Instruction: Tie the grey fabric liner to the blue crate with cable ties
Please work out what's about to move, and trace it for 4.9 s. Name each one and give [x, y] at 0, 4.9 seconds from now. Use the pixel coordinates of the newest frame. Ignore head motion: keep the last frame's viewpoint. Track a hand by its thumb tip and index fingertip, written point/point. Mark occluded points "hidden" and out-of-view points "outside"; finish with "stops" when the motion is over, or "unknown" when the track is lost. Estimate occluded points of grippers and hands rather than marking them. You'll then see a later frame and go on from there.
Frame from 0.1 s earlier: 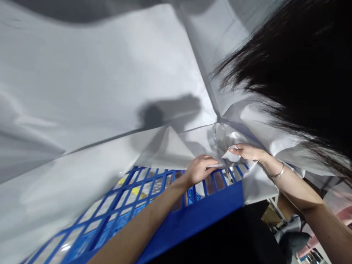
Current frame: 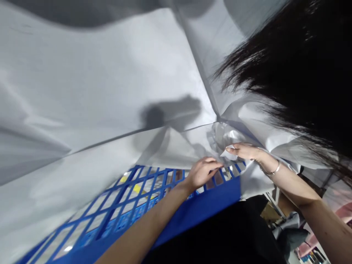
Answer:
grey fabric liner: [137, 88] [123, 88]
left hand: [218, 167]/[222, 167] [212, 149]/[210, 148]

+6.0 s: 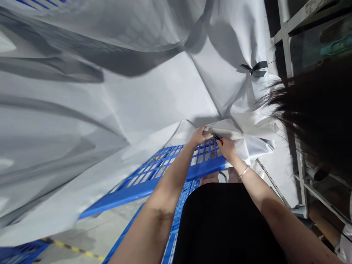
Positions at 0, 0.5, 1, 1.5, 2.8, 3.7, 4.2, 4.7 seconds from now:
grey fabric liner: [159, 99] [156, 100] [156, 100] [155, 100] hidden [146, 103] stops
right hand: [218, 140]/[220, 144] [219, 141]/[221, 144] [216, 141]/[220, 144] [215, 139]/[219, 142] [217, 143]/[219, 144] [212, 140]/[213, 145] [212, 140]/[212, 144] [213, 141]/[214, 145]

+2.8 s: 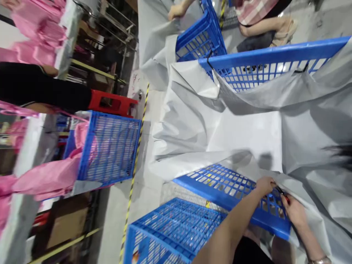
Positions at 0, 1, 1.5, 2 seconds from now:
red-handled snips: [283, 194] [276, 188] [276, 188] [280, 194]
right hand: [280, 196]/[280, 199] [277, 190]/[274, 195] [277, 189]/[273, 193] [280, 193]/[278, 197]

